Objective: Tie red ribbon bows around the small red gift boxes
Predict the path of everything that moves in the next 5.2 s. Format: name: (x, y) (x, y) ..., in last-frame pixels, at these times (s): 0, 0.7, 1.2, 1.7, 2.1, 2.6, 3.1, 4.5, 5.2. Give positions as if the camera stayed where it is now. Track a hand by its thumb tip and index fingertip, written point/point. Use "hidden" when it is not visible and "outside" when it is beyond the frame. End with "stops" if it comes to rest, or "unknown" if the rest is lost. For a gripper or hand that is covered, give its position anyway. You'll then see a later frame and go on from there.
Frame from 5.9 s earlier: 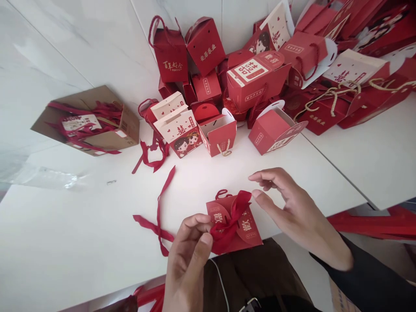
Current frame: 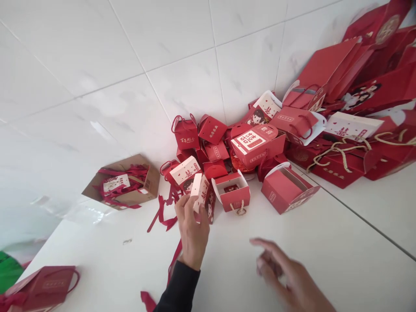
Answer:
red gift box with gold rope handles: (232, 192) (241, 235) (247, 245) (248, 277) (245, 305) (242, 300) (245, 294) (241, 292) (240, 292)
long red satin ribbon: (172, 264) (172, 264) (168, 268) (192, 299) (190, 299) (182, 301) (187, 297) outside outside
left hand: (200, 205)/(196, 195) (183, 236)/(177, 224) (172, 263)/(175, 267) (209, 263)/(218, 265) (198, 293)/(209, 287) (197, 277)/(207, 286) (213, 276)/(218, 277) (245, 308)/(246, 277) (245, 294)/(252, 281)
right hand: (255, 248)/(247, 231) (253, 252)/(253, 250) (276, 269)/(274, 238) (278, 301)/(271, 287) outside (262, 300)/(249, 262) (264, 284)/(250, 250) (315, 235)/(312, 254) (260, 283)/(277, 303)

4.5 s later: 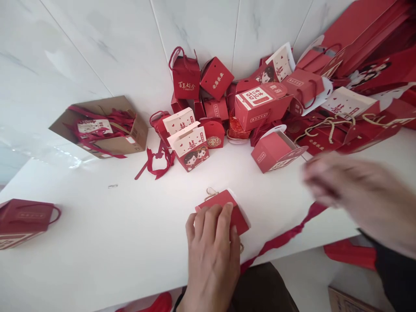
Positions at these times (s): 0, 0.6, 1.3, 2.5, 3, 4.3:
long red satin ribbon: (286, 236) (281, 228) (256, 240) (228, 218) (228, 218) (206, 220)
left hand: (226, 226)/(231, 205) (228, 216)/(237, 207) (210, 212)/(219, 218) (199, 230)/(187, 218) (198, 229)/(188, 217) (133, 231)/(133, 234)
right hand: (308, 161)/(292, 186) (243, 209)/(253, 222) (231, 207)/(223, 200) (214, 215)/(219, 225) (214, 214)/(219, 224) (227, 225)/(221, 203)

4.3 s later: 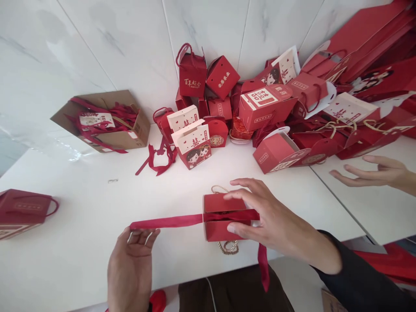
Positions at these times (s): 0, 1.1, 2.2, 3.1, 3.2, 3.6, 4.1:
red gift box with gold rope handles: (228, 218) (238, 215) (232, 207) (244, 219) (241, 218) (243, 223) (238, 219)
long red satin ribbon: (208, 218) (236, 213) (238, 204) (229, 206) (232, 202) (237, 206) (236, 211)
left hand: (133, 226)/(133, 229) (198, 206)/(208, 206) (215, 212)/(223, 223) (239, 198)/(246, 214) (238, 196)/(243, 215) (242, 202)/(250, 204) (216, 201)/(229, 192)
right hand: (229, 223)/(224, 201) (258, 212)/(269, 221) (267, 189)/(275, 210) (239, 201)/(221, 192) (238, 193)/(224, 183) (248, 196)/(251, 209) (237, 191)/(229, 188)

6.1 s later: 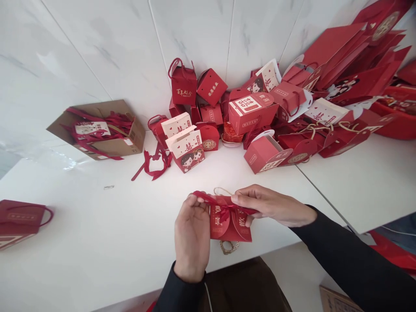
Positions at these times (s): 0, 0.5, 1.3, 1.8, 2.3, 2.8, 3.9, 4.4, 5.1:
red gift box with gold rope handles: (230, 220) (227, 223) (229, 225) (231, 225) (234, 233) (240, 239) (235, 235) stops
long red satin ribbon: (225, 206) (224, 209) (225, 220) (229, 215) (232, 224) (232, 192) (243, 223) (247, 225) (238, 224)
left hand: (196, 194)/(198, 205) (210, 203)/(210, 199) (173, 213)/(181, 214) (219, 229)/(222, 221) (211, 218)/(220, 217) (224, 162)/(231, 174) (235, 237)/(233, 215) (233, 238)/(234, 219) (227, 240)/(225, 220)
right hand: (228, 201)/(237, 214) (231, 195)/(242, 209) (250, 211)/(256, 216) (249, 198)/(252, 210) (250, 198)/(248, 207) (237, 168)/(229, 167) (258, 222)/(252, 216) (269, 225)/(265, 225) (264, 216)/(261, 208)

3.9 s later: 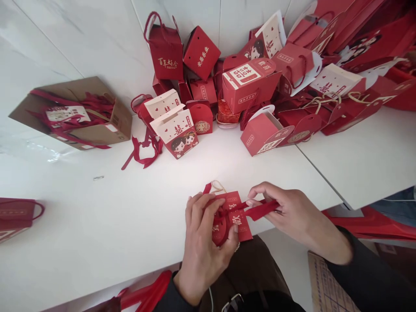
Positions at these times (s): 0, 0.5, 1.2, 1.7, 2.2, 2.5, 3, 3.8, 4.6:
long red satin ribbon: (237, 208) (241, 210) (232, 209) (226, 209) (229, 211) (227, 200) (225, 195) (228, 198) (231, 203)
left hand: (229, 221)/(226, 201) (227, 222)/(228, 205) (221, 225)/(218, 206) (205, 214)/(207, 201) (205, 206)/(208, 212) (218, 199)/(219, 203) (220, 193)/(222, 193) (218, 204)/(218, 207) (220, 201)/(225, 205)
right hand: (253, 206)/(247, 200) (265, 208)/(260, 209) (260, 200)/(256, 192) (246, 189)/(250, 203) (247, 188)/(246, 204) (238, 192)/(235, 198) (243, 195)/(237, 198) (247, 190)/(239, 181) (255, 206)/(262, 213)

